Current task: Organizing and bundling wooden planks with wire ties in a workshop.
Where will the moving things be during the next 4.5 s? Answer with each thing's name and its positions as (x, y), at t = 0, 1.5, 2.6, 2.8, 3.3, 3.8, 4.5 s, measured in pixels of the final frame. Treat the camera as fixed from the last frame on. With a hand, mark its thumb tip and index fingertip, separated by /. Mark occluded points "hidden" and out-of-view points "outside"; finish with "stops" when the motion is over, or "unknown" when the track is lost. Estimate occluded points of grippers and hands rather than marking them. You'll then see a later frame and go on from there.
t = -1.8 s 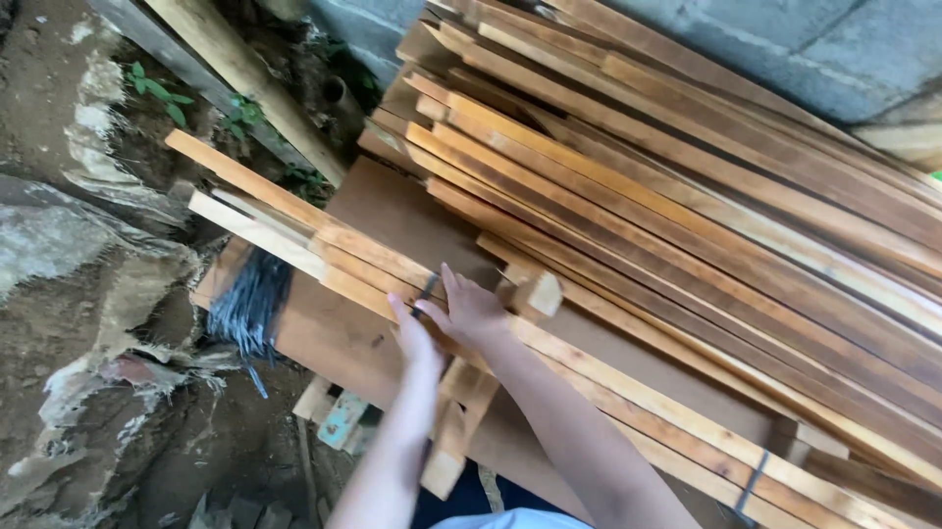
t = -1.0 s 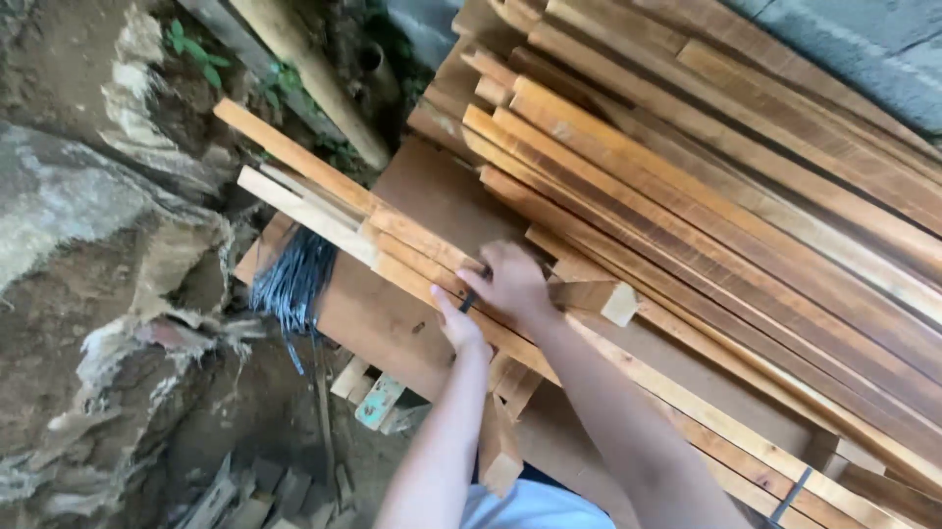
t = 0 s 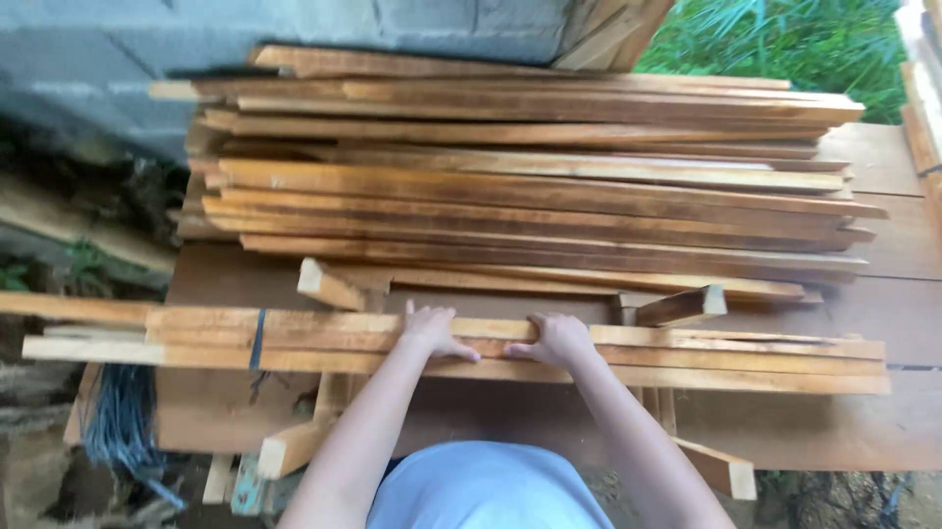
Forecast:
tied bundle of wooden planks: (464, 347) (451, 390) (477, 388) (476, 389) (460, 390) (433, 391) (401, 393)
left hand: (477, 359)/(453, 319) (463, 420)/(453, 371) (638, 407)/(627, 369) (666, 387)/(626, 376) (600, 399)/(599, 372) (453, 419)/(445, 374) (271, 468)/(272, 448)
right hand: (506, 353)/(532, 324) (523, 424)/(539, 379) (672, 397)/(626, 379) (691, 408)/(641, 381) (627, 396)/(604, 413) (463, 442)/(458, 363) (338, 395)/(348, 374)

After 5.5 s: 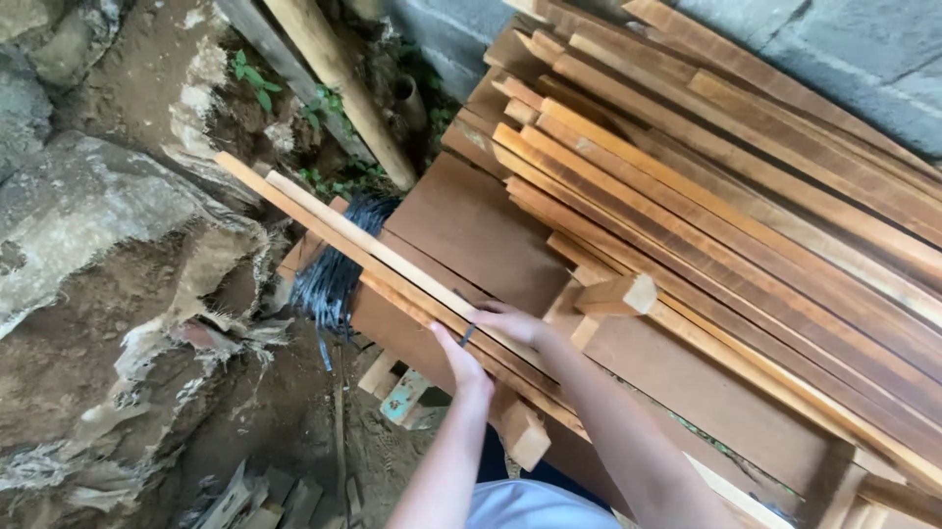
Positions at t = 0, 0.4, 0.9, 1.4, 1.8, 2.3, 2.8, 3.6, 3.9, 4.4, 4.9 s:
tied bundle of wooden planks: (567, 400) (602, 418) (593, 431) (637, 382) (640, 392) (628, 397) (641, 399) (626, 385) (613, 379) (627, 386) (593, 366)
left hand: (427, 314)/(452, 321) (423, 365)/(436, 367) (603, 412)/(589, 423) (604, 352)/(596, 370) (746, 525)/(750, 429) (701, 493)/(745, 432) (701, 488)/(747, 433) (613, 421)/(645, 367) (598, 413)/(642, 369) (617, 368)/(625, 348) (448, 267)/(428, 286)
right hand: (472, 313)/(474, 306) (602, 399)/(595, 387) (661, 444)/(659, 449) (702, 409)/(719, 403) outside outside/(799, 505) outside (643, 461)/(700, 402) (646, 461)/(676, 394) (574, 370)/(580, 350) (484, 263)/(503, 266)

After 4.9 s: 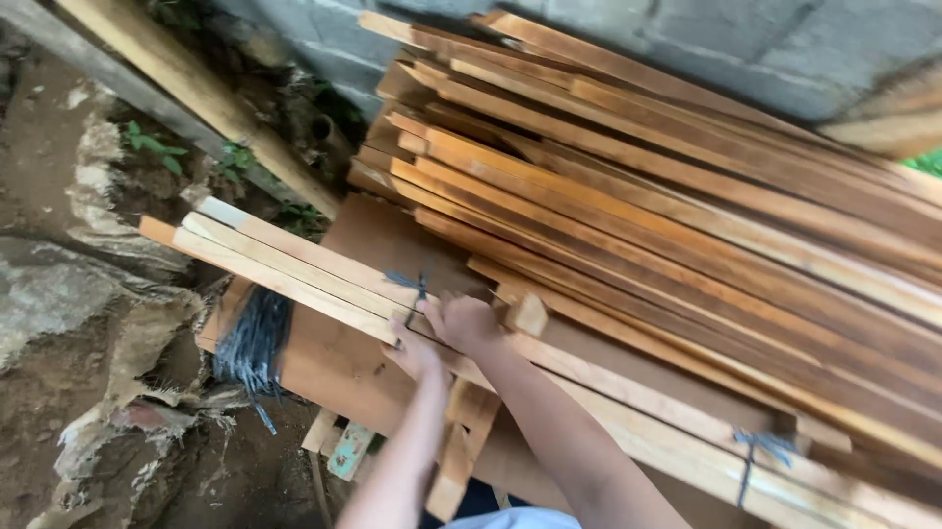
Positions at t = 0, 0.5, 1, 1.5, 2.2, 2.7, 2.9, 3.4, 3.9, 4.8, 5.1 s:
tied bundle of wooden planks: (552, 385) (550, 381) (557, 386) (576, 391) (593, 414) (580, 403) (549, 391) (552, 390) (624, 461) outside outside
left hand: (395, 312)/(382, 332) (411, 306)/(382, 330) (405, 298)/(383, 316) (390, 306)/(353, 307) (628, 423)/(622, 389) (523, 416)/(536, 427) (494, 414)/(508, 402) (474, 453)/(492, 442) unknown
right hand: (422, 307)/(444, 304) (391, 304)/(433, 311) (592, 440)/(634, 377) (609, 452)/(659, 387) (653, 433)/(669, 404) (685, 409)/(686, 406) (701, 401)/(697, 424) (707, 408)/(698, 428) (836, 521)/outside outside outside

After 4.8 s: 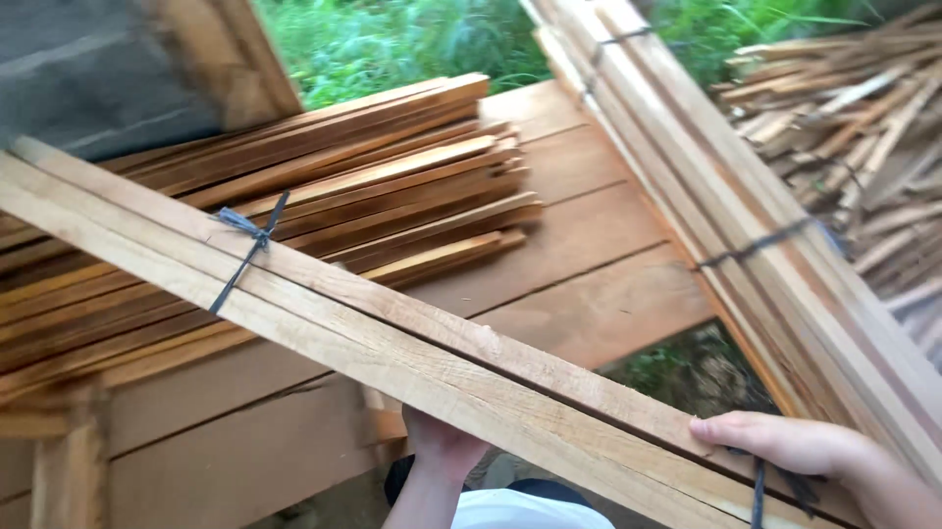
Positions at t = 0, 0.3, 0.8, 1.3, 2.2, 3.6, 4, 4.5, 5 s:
tied bundle of wooden planks: (471, 379) (537, 340) (547, 256) (548, 226) (539, 233) (557, 228) (568, 230) stops
left hand: (402, 368)/(440, 336) (506, 307)/(540, 294) (557, 200)/(578, 208) (558, 163)/(569, 177) (535, 231)/(529, 237) (563, 206)/(548, 210) (567, 218)/(563, 212) (569, 225)/(563, 227) (592, 244)/(571, 219)
right hand: (707, 425)/(702, 455) (780, 484)/(753, 470) (677, 362)/(654, 391) (618, 302)/(598, 327) (612, 294)/(616, 327) (549, 295)/(569, 282) (568, 286)/(580, 279) (669, 363)/(624, 359) (660, 358)/(614, 360)

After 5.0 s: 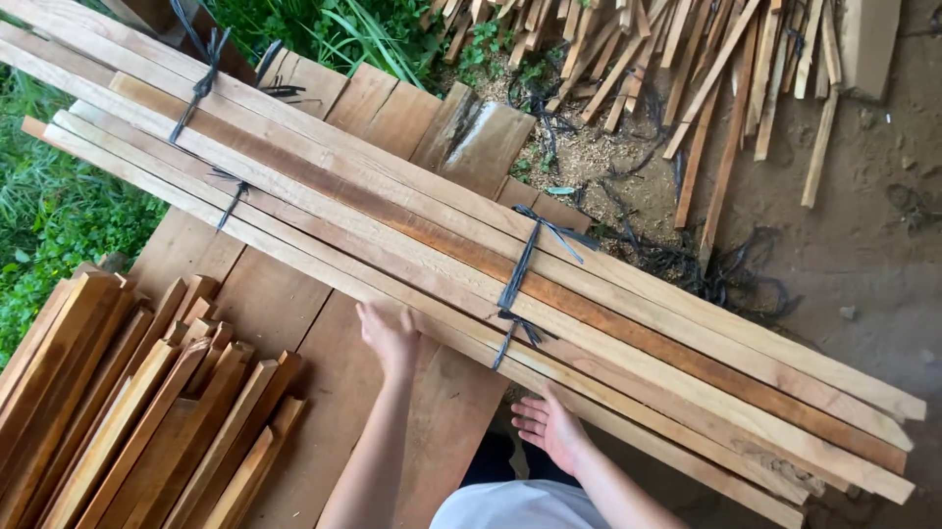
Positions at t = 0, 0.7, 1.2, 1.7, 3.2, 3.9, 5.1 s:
tied bundle of wooden planks: (383, 282) (398, 281) (237, 428) stops
long orange wooden plank: (125, 448) (125, 448) (125, 448) (125, 448) (125, 448) outside outside
left hand: (414, 311)/(374, 302) (493, 360)/(468, 320) (468, 431)/(425, 407) outside outside outside outside
right hand: (554, 381)/(523, 398) (524, 385)/(553, 338) (530, 449)/(547, 396) outside/(446, 511) outside outside outside

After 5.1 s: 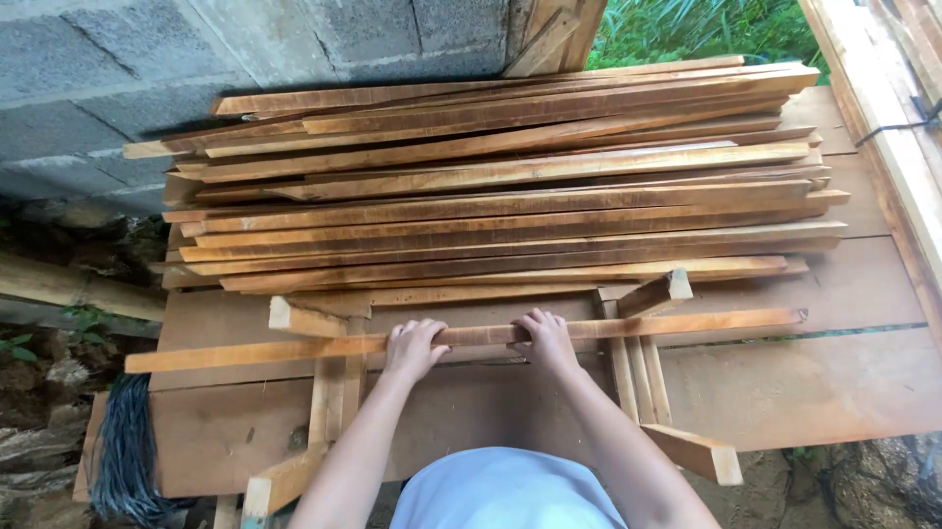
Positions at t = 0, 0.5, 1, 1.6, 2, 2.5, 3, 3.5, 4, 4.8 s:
long orange wooden plank: (478, 336) (484, 348) (481, 404) (476, 411) stops
left hand: (444, 352)/(445, 328) (447, 363)/(441, 341) (447, 419)/(441, 395) (443, 424)/(438, 401) (441, 427)/(436, 405) stops
right hand: (514, 351)/(514, 325) (510, 360)/(514, 337) (510, 415)/(515, 390) (509, 424)/(515, 401) (508, 424)/(514, 401) (515, 426)/(522, 402) (512, 429)/(531, 411) stops

